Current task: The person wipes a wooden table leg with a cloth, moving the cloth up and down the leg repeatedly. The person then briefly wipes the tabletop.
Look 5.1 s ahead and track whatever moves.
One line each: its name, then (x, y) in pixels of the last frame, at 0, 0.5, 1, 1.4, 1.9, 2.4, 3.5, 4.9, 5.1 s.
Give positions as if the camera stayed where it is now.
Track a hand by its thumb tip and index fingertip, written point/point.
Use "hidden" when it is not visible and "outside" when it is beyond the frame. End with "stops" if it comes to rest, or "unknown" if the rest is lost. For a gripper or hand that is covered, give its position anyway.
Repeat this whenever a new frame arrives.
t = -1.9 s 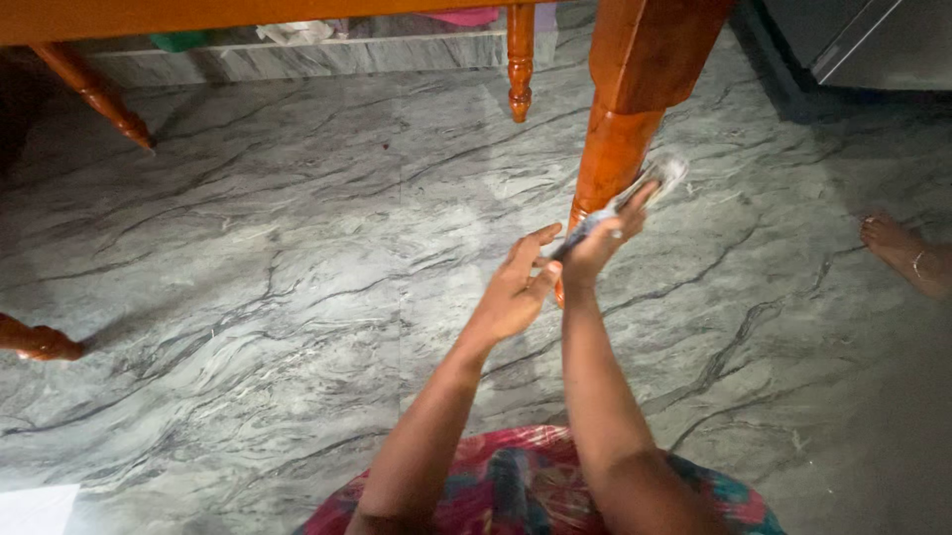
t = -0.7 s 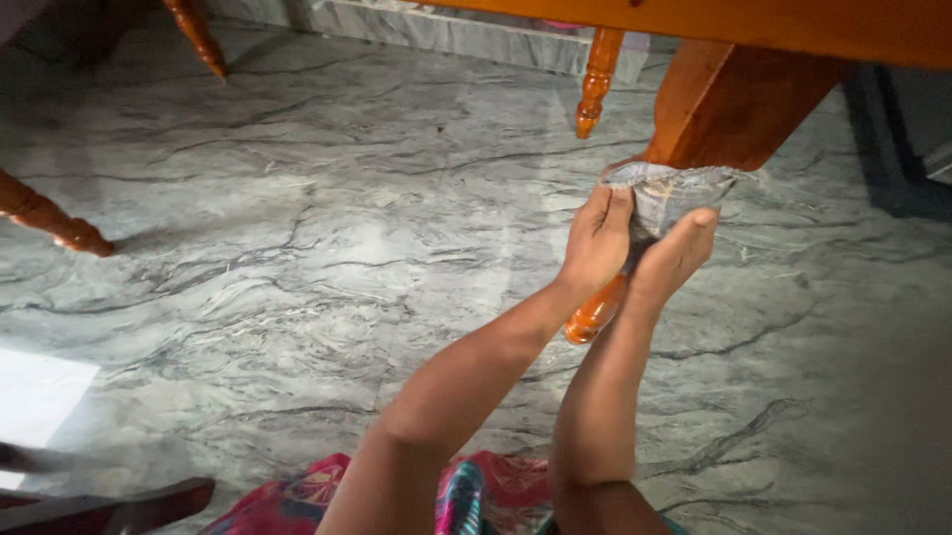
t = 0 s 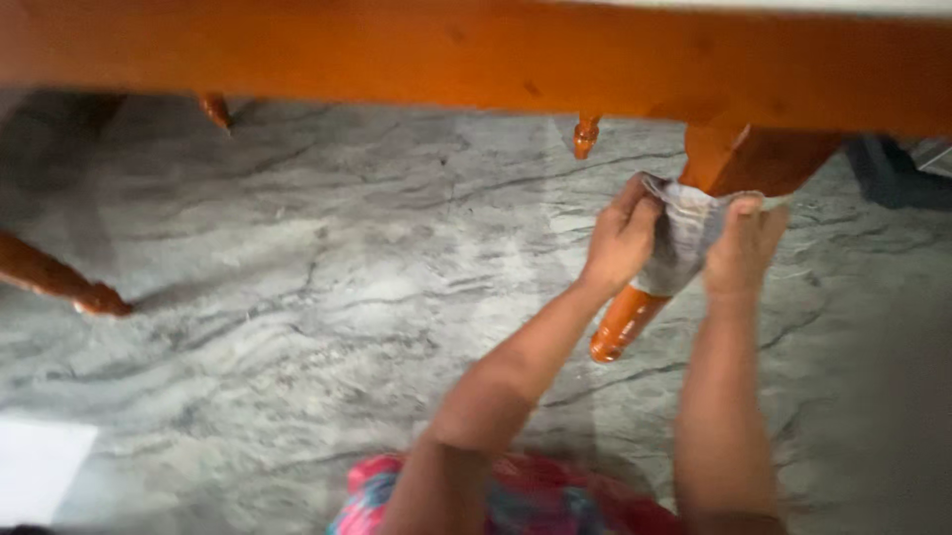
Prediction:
grey patterned cloth: (684, 233) (650, 237) (512, 210) (560, 228) (610, 229) (626, 233) (715, 223) (652, 212) (683, 216)
left hand: (653, 196)/(665, 194) (612, 201)/(616, 203) (480, 167)/(487, 173) (522, 190)/(525, 189) (578, 214)/(569, 217) (568, 217)/(565, 214) (616, 244)/(616, 226) (640, 191)/(557, 163) (639, 187)/(558, 160)
right hand: (724, 211)/(735, 196) (709, 232)/(730, 206) (593, 196)/(567, 163) (598, 203)/(617, 180) (597, 180)/(612, 163) (651, 186)/(658, 190) (733, 176)/(732, 179) (569, 246)/(611, 191) (642, 204)/(684, 148)

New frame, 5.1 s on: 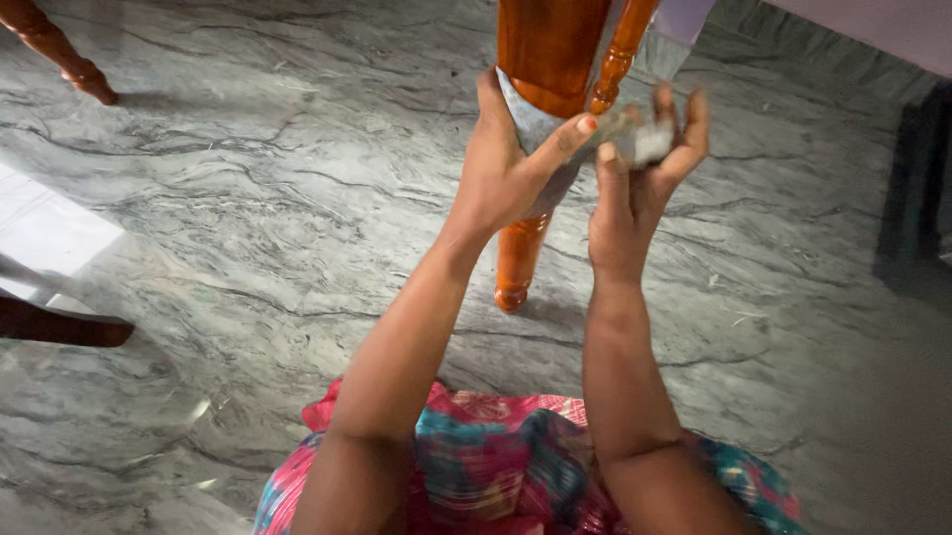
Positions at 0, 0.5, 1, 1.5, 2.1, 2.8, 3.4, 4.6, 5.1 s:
grey patterned cloth: (580, 149) (548, 155) (630, 257) (497, 382) (476, 365) (559, 250) (618, 201) (606, 231) (625, 250)
left hand: (585, 122)/(516, 67) (594, 146)/(519, 63) (580, 149)/(503, 73) (595, 148)/(502, 68) (596, 167)/(528, 56) (557, 187)/(542, 166) (598, 209)/(607, 142) (652, 210)/(610, 191) (633, 218)/(626, 202)
right hand: (596, 155)/(679, 108) (595, 161)/(567, 161) (604, 162)/(586, 140) (560, 273)/(571, 277) (460, 348)/(456, 340) (590, 210)/(610, 169) (627, 174)/(612, 187) (649, 199)/(644, 179) (653, 192)/(648, 187)

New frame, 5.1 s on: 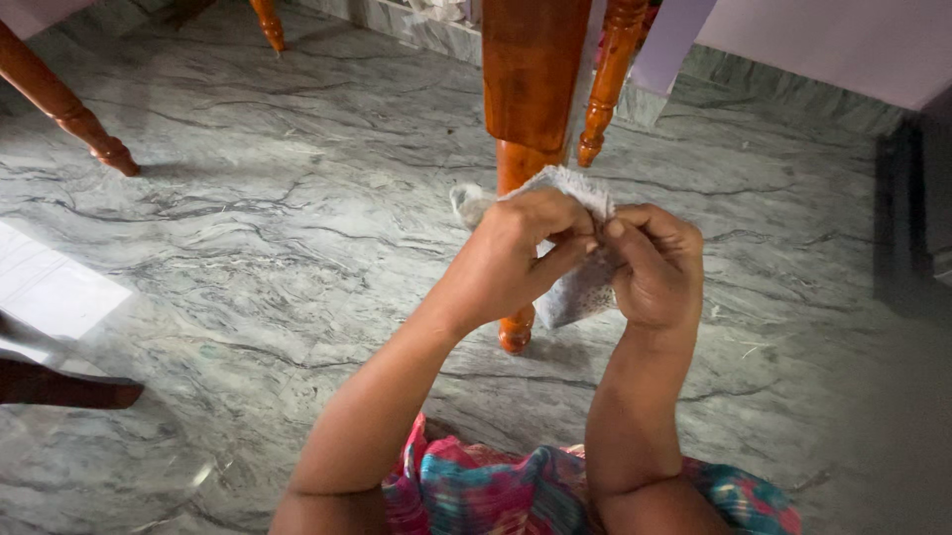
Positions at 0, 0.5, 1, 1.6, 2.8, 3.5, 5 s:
grey patterned cloth: (573, 267) (579, 270) (585, 259) (542, 239) (528, 324) (528, 295) (521, 241)
left hand: (592, 247)/(585, 234) (586, 233)/(574, 228) (449, 182)/(451, 194) (422, 164)/(424, 159) (495, 304)/(513, 314) (494, 275)/(509, 268) (488, 239)/(509, 215)
right hand: (616, 226)/(611, 222) (617, 230)/(616, 223) (733, 190)/(730, 192) (668, 184)/(670, 184) (497, 343)/(507, 328) (501, 301)/(530, 267) (509, 262)/(559, 212)

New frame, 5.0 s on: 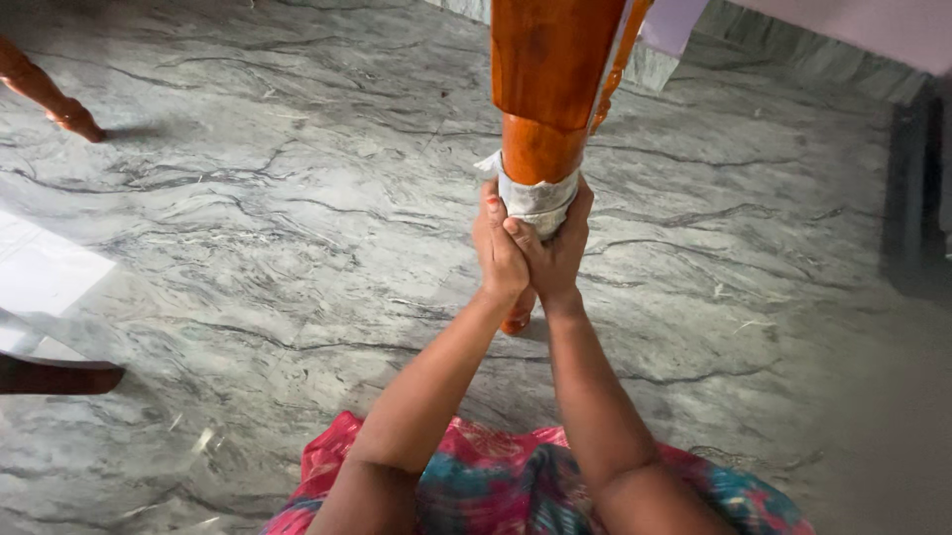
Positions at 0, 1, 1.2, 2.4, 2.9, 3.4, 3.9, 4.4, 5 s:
grey patterned cloth: (535, 201) (529, 224) (525, 242) (544, 180) (526, 177) (592, 86) outside (540, 138) (541, 157)
left hand: (490, 196)/(512, 169) (513, 241)/(505, 208) (517, 259)/(506, 227) (532, 168)/(509, 125) (491, 163)/(512, 150) (567, 128)/(572, 98) (530, 72)/(536, 42) (518, 150)/(541, 126) (518, 140)/(499, 115)
right hand: (512, 222)/(567, 165) (521, 267)/(530, 196) (520, 284)/(514, 231) (527, 194)/(548, 146) (490, 192)/(573, 140) (672, 61)/(688, 3) outside (506, 152)/(604, 82) (525, 157)/(563, 128)

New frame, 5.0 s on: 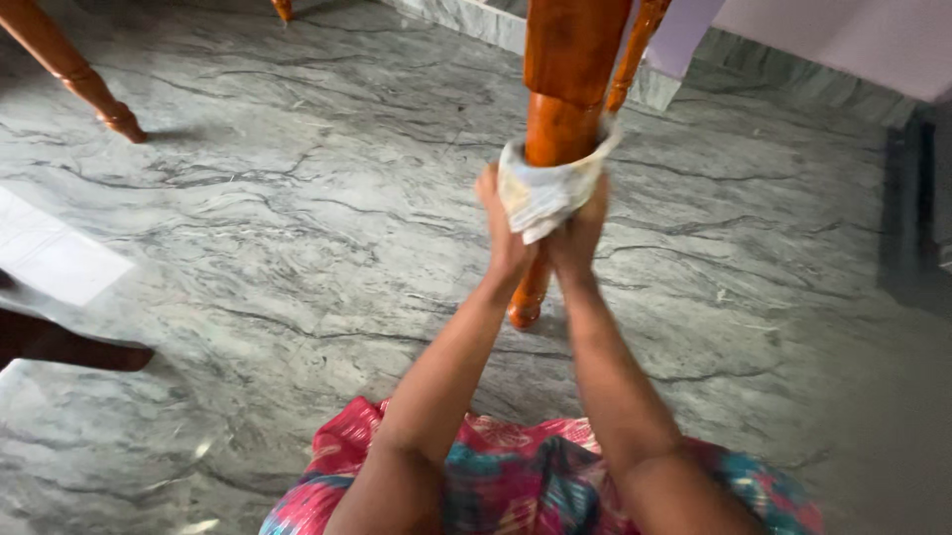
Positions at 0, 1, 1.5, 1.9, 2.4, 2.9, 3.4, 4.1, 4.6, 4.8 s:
grey patterned cloth: (547, 190) (592, 189) (528, 260) (526, 314) (537, 293) (556, 273) (525, 349) (535, 324) (522, 282) (523, 280)
left hand: (526, 175)/(509, 152) (528, 191)/(519, 159) (581, 208)/(534, 130) (594, 166)/(544, 117) (597, 164)/(543, 112) (596, 208)/(546, 149) (580, 195)/(530, 146) (593, 194)/(544, 136) (581, 201)/(542, 141) (590, 201)/(550, 145)
right hand: (533, 191)/(568, 165) (576, 197)/(603, 167) (515, 235)/(548, 212) (509, 298)/(531, 280) (509, 274)/(540, 248) (573, 192)/(557, 166) (508, 307)/(520, 284) (507, 308)/(541, 274) (517, 222)/(628, 173) (521, 212)/(620, 175)

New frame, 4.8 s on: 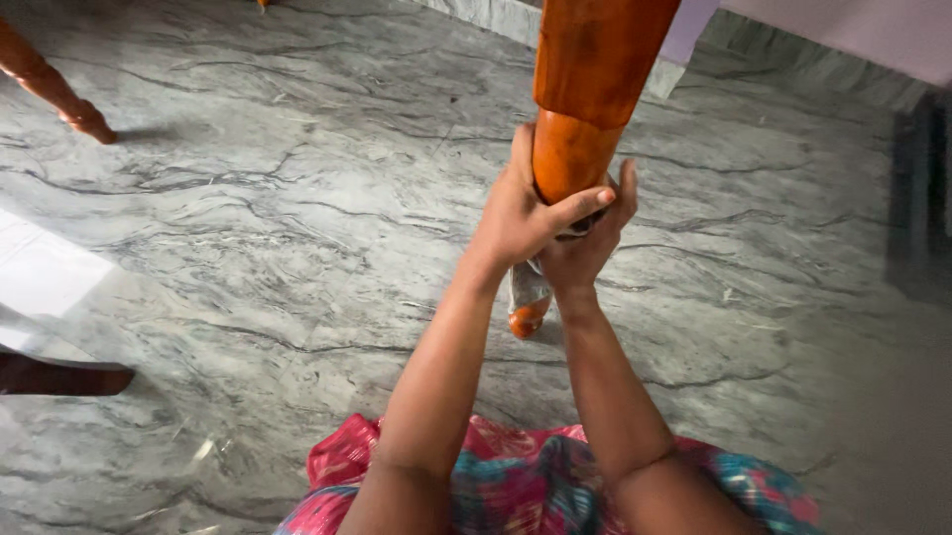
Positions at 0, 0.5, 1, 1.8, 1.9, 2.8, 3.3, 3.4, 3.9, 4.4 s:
grey patterned cloth: (530, 279) (511, 304) (551, 266) (582, 163) (582, 166) (579, 134) (567, 166) (570, 177) (547, 241) (526, 263)
left hand: (607, 197)/(560, 136) (596, 185)/(542, 125) (591, 192)/(536, 118) (538, 144)/(527, 106) (551, 176)/(532, 132) (572, 167)/(529, 118) (585, 201)/(532, 133) (573, 212)/(532, 148) (557, 279)/(505, 218) (540, 293)/(490, 252)
right hand: (526, 207)/(631, 167) (501, 280)/(535, 248) (579, 194)/(593, 162) (575, 200)/(623, 141) (580, 207)/(600, 155) (588, 176)/(611, 134) (546, 202)/(586, 151) (549, 209)/(583, 156) (535, 296)/(557, 237) (535, 301)/(535, 266)

